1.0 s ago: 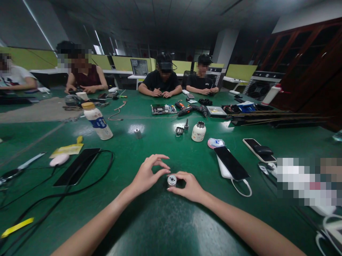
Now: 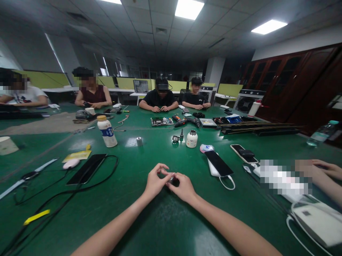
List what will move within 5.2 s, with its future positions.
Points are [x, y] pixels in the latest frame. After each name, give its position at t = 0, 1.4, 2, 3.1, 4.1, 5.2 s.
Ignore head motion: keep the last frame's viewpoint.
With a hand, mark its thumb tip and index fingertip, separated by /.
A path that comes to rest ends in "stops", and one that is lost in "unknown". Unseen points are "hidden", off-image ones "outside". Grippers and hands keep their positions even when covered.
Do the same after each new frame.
left hand: [172, 174]/[168, 170] [158, 171]/[157, 171] [168, 173]/[169, 173] [169, 177]/[171, 170] [160, 170]/[158, 167] [169, 177]/[171, 173]

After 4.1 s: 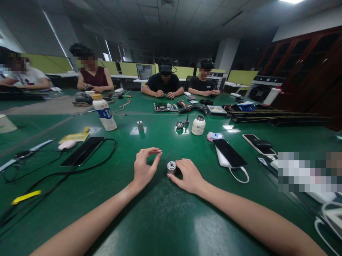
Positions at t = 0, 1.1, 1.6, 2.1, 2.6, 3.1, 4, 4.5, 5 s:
left hand: [160, 156]/[158, 152] [171, 164]/[173, 159] [173, 165]/[174, 156] [164, 155]/[163, 147] [166, 157]/[165, 150] [173, 163]/[175, 157] [168, 155]/[168, 150] [164, 154]/[163, 150] [172, 163]/[174, 156]

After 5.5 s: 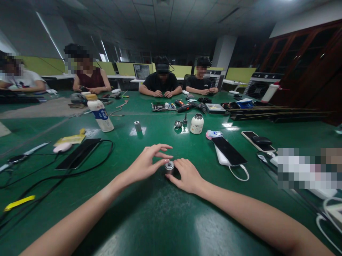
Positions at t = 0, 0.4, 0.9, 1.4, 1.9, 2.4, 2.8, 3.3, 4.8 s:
left hand: [169, 160]/[171, 149] [168, 158]/[169, 149] [160, 161]/[160, 150] [171, 163]/[172, 150] [170, 161]/[171, 148] [166, 155]/[162, 144] [160, 156]/[158, 149] [172, 165]/[172, 155] [161, 157]/[160, 153]

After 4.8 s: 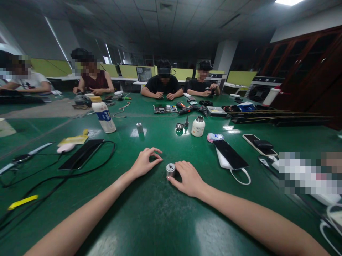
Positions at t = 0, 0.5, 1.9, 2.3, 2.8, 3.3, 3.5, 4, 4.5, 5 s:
left hand: [162, 160]/[161, 155] [173, 162]/[171, 152] [159, 155]/[157, 150] [168, 158]/[165, 151] [172, 162]/[171, 154] [173, 165]/[173, 157] [174, 165]/[174, 159] [174, 167]/[174, 160] [175, 165]/[173, 159] [174, 165]/[171, 158]

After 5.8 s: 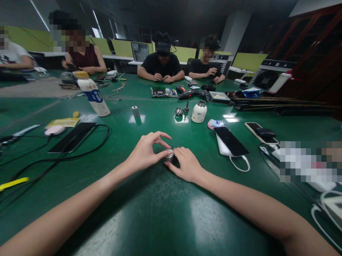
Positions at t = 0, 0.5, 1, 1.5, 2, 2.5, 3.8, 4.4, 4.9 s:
left hand: [172, 152]/[172, 140] [164, 140]/[162, 131] [166, 143]/[163, 135] [170, 150]/[168, 140] [167, 143]/[164, 136] [165, 143]/[158, 137] [161, 144]/[159, 139] [169, 150]/[170, 145] [171, 152]/[171, 144]

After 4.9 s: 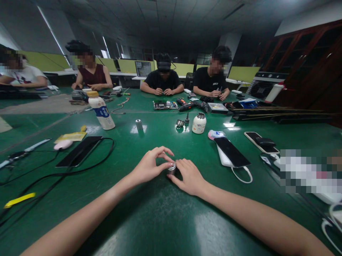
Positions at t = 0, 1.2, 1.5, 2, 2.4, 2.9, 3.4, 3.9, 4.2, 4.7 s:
left hand: [173, 164]/[174, 156] [169, 164]/[177, 153] [172, 165]/[174, 148] [170, 163]/[175, 155] [164, 153]/[164, 145] [162, 154]/[162, 149] [171, 163]/[174, 156] [173, 164]/[174, 152] [172, 165]/[176, 150] [160, 150]/[158, 139]

